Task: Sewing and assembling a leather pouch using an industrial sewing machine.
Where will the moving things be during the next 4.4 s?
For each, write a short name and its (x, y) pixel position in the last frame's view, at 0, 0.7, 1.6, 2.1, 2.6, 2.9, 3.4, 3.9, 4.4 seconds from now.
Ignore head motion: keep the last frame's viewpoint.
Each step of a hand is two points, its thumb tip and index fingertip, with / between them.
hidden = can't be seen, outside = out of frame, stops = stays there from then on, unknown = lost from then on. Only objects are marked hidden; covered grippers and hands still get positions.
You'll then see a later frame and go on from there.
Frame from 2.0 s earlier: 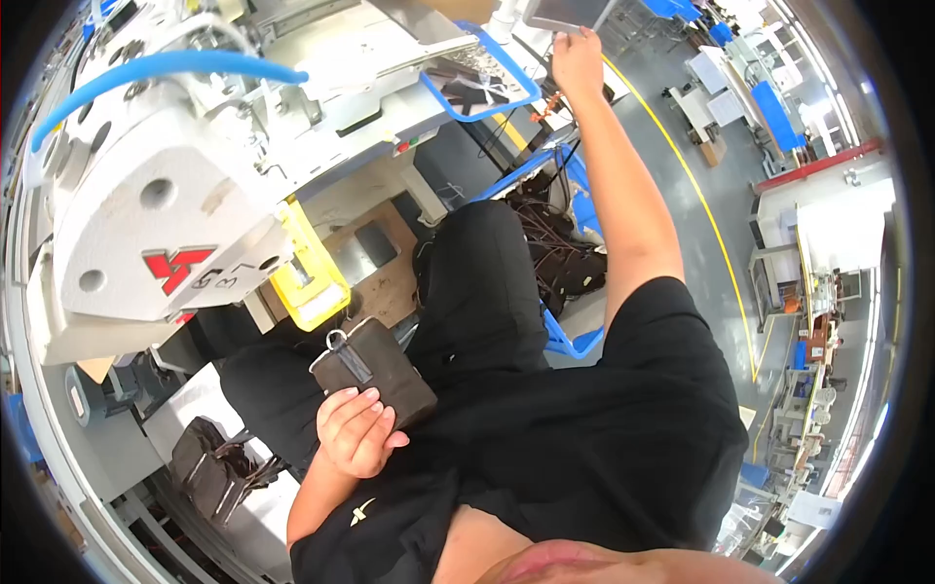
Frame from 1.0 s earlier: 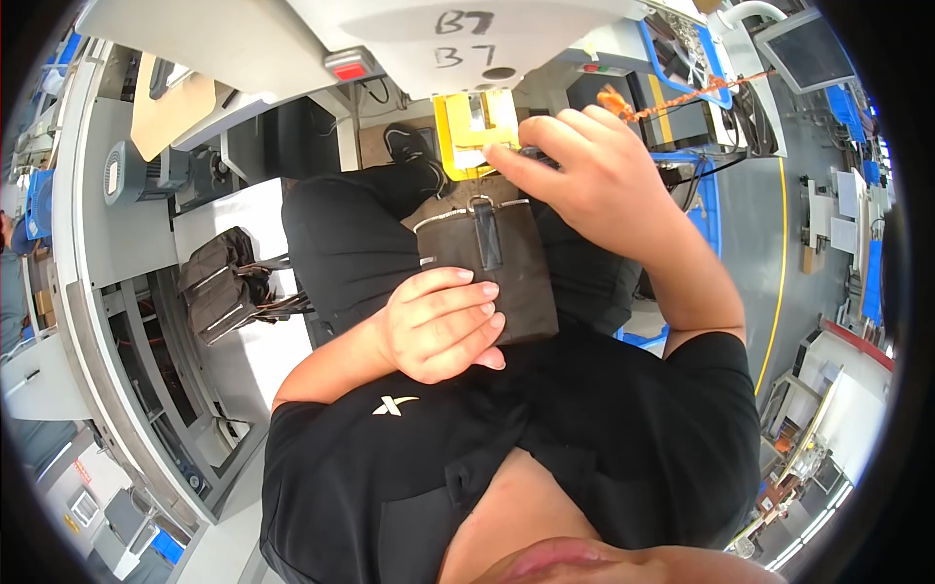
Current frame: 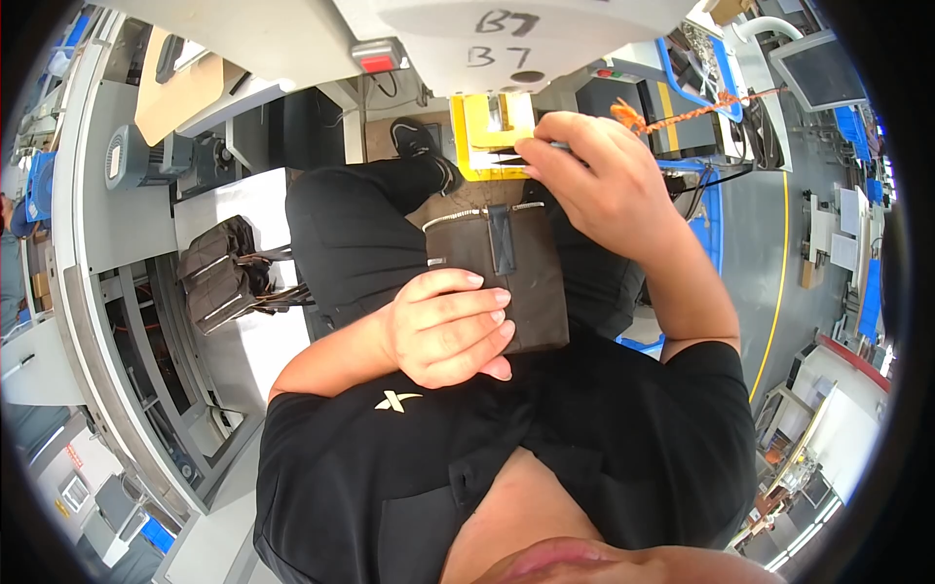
brown zippered pouch with ring tab: (498, 280) (501, 286) (500, 292) (519, 291) (510, 311) (509, 312) (430, 332) (429, 292) (431, 276)
thread snips on orange cord: (523, 153) (533, 154) (616, 70) hidden hidden hidden hidden hidden hidden
left hand: (511, 368)/(503, 328) (511, 380)/(503, 336) (512, 381)/(501, 342) (470, 296)/(466, 225) (470, 243)/(464, 259) (470, 241)/(468, 255) (266, 336)/(309, 322) (370, 281)/(376, 280) (361, 296)/(395, 235)
right hand: (541, 171)/(531, 147) (554, 171)/(552, 145) (606, 72)/(612, 73) (532, 286)/(539, 263) (536, 283)/(528, 254) (531, 273)/(531, 247) (546, 302)/(538, 280) (502, 350)/(509, 344) (510, 346)/(512, 340)

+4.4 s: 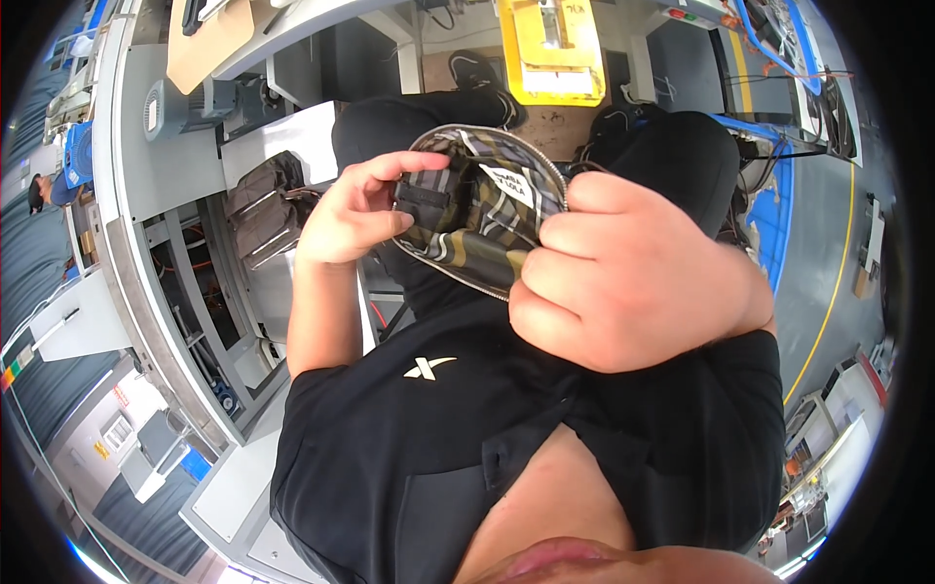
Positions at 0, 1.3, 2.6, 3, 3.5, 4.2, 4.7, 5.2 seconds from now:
brown zippered pouch with ring tab: (479, 212) (356, 192) (305, 217) (188, 277) (180, 260) (245, 200) (264, 190) (257, 179)
left hand: (404, 230)/(443, 166) (359, 229)/(324, 188) (337, 192)/(334, 178) (303, 189)/(321, 157) (226, 212)/(230, 207) (286, 190)/(269, 198) (280, 196)/(263, 202) (359, 109)/(351, 99)
right hand: (559, 299)/(562, 294) (387, 170)/(383, 127) (453, 169)/(447, 139) (426, 154)/(419, 141) (491, 191)/(487, 180) (334, 158)/(313, 86) (577, 127)/(572, 129) (757, 51)/(758, 62)

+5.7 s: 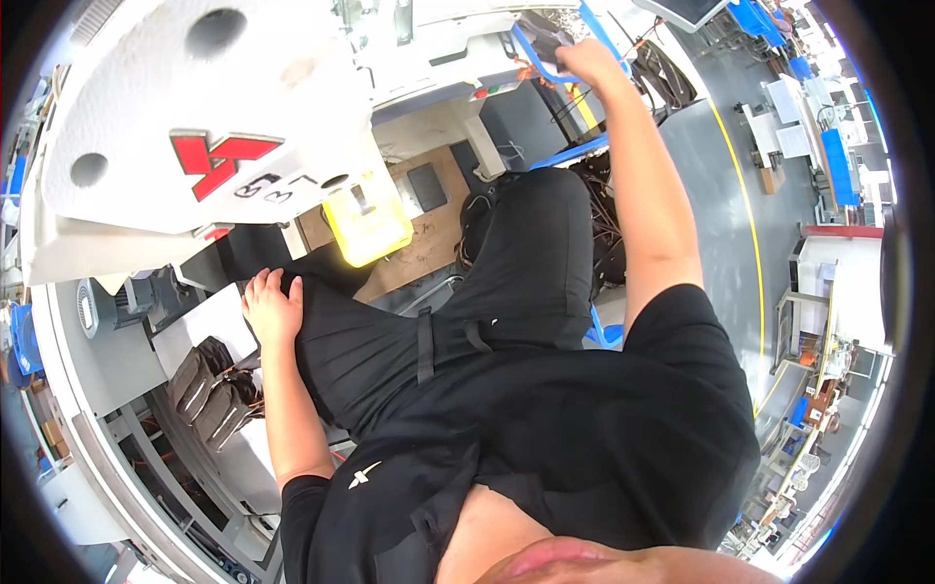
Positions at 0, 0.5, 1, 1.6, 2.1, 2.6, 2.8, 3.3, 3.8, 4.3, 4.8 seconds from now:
dark leather strip: (552, 48) (410, 301) (373, 338) (379, 334) (352, 324) (355, 331) (357, 333) (355, 362) (350, 330) (353, 329) (389, 277)
left hand: (296, 282)/(278, 272) (381, 317)/(394, 276) (352, 291)/(369, 283) (369, 309)/(382, 286) (379, 318)/(376, 293) (374, 326)/(380, 304) (377, 329)/(383, 308) (405, 374)/(394, 322) (408, 345)/(374, 299) (407, 338)/(372, 292) (439, 331)/(407, 311)
right hand: (558, 59)/(565, 66) (484, 311)/(496, 303) (429, 332)/(394, 331) (432, 355)/(406, 342) (393, 333)/(402, 295) (403, 357)/(431, 325) (402, 359)/(431, 331) (413, 367)/(434, 353) (398, 287)/(425, 330) (405, 284)/(428, 325) (427, 261)/(416, 238)

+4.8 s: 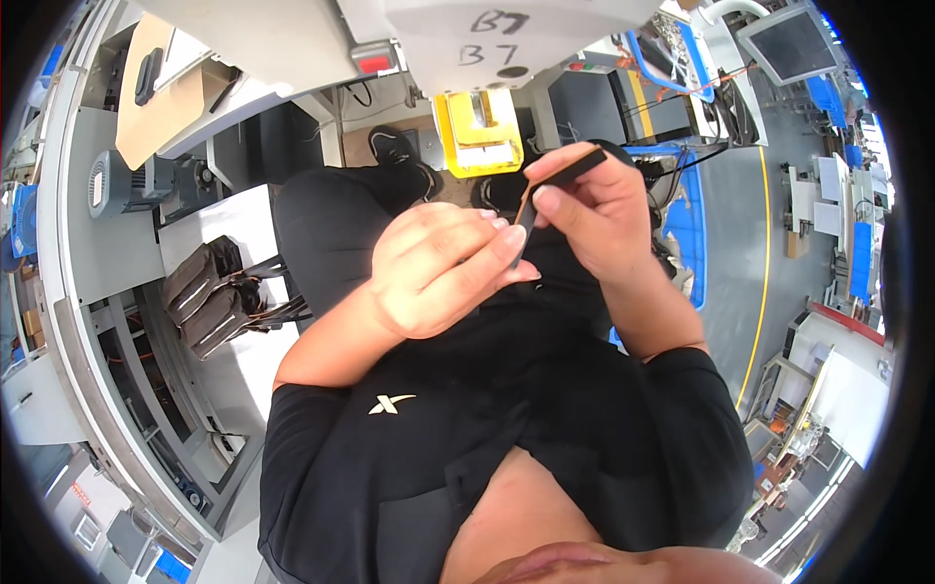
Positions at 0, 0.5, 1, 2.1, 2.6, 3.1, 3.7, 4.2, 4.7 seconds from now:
dark leather strip: (538, 187) (493, 114) (478, 107) stops
left hand: (521, 268)/(511, 235) (480, 197)/(476, 149) (465, 179)/(478, 128) (479, 183)/(479, 132) (464, 192)/(448, 143) (458, 187)/(464, 143) (476, 208)/(480, 151) (460, 195)/(422, 135) (422, 162)/(405, 134)
right hand: (536, 194)/(529, 169) (494, 83)/(500, 82) (480, 75)/(462, 53) (519, 96)/(510, 82) (526, 128)/(499, 104) (516, 150)/(474, 114) (550, 173)/(536, 144) (539, 185)/(527, 164) (541, 176)/(531, 144)

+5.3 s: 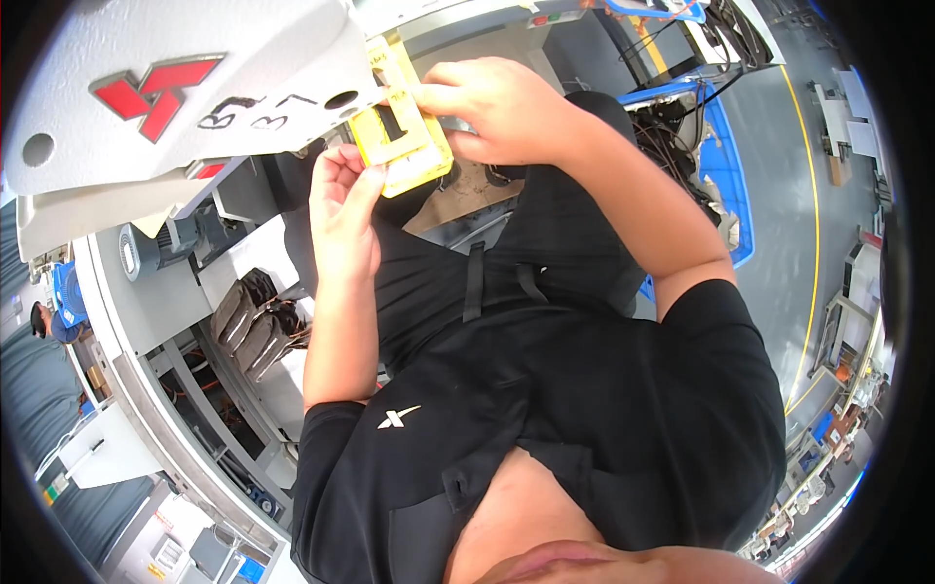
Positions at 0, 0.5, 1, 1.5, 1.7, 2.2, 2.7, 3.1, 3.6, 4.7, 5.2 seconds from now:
brown zippered pouch with strap: hidden hidden (658, 161) (658, 161) (681, 122) (704, 50) hidden hidden hidden (733, 29) (733, 29)
brown zippered pouch with strap: hidden hidden hidden hidden hidden hidden hidden hidden hidden (614, 146) (563, 260)
left hand: (376, 165)/(358, 150) (329, 174)/(329, 175) (299, 207)/(283, 201) (292, 210)/(275, 212) (298, 203)/(280, 204) (287, 214)/(268, 211) (277, 219)/(263, 218) (270, 217)/(256, 218) (274, 218)/(258, 218) (561, 244)/(496, 115) (485, 292)/(505, 293)
right hand: (450, 134)/(411, 105) (475, 191)/(426, 174) (653, 177)/(652, 182) (638, 174)/(635, 177) (682, 122)/(680, 121) (708, 59)/(722, 56) (604, 170)/(602, 171) (612, 134)/(611, 132) (602, 141)/(600, 139) (741, 153)/(746, 133) (607, 172)/(589, 166)

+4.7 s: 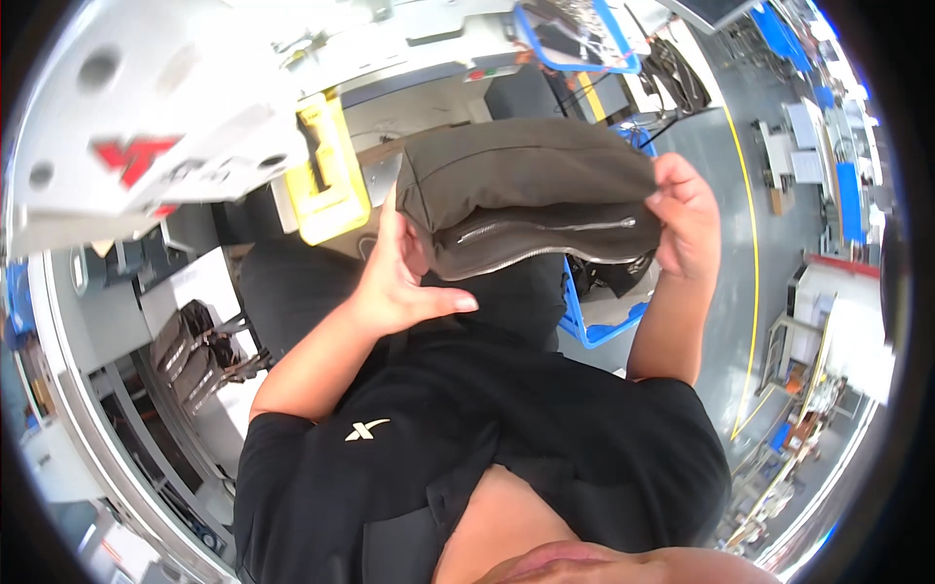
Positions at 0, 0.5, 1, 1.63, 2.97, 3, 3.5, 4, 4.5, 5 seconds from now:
brown zippered pouch with strap: (526, 197) (480, 304) (299, 310) (342, 308) (436, 356) (434, 355) (390, 304) (380, 288) (393, 290) (419, 268)
left hand: (472, 289)/(420, 168) (403, 333)/(418, 334) (252, 384)/(216, 335) (351, 363)/(312, 303) (359, 369)/(420, 351) (362, 362)/(417, 328) (338, 327)/(424, 259) (288, 310)/(390, 235) (339, 324)/(406, 243) (353, 269)/(422, 232)
right hand: (655, 197)/(661, 178) (523, 221)/(507, 216) (555, 126)/(544, 116) (385, 334)/(391, 304) (373, 295)/(392, 278) (364, 302)/(382, 284) (435, 300)/(424, 226) (425, 281)/(425, 214) (422, 270)/(423, 233) (455, 237)/(444, 225)

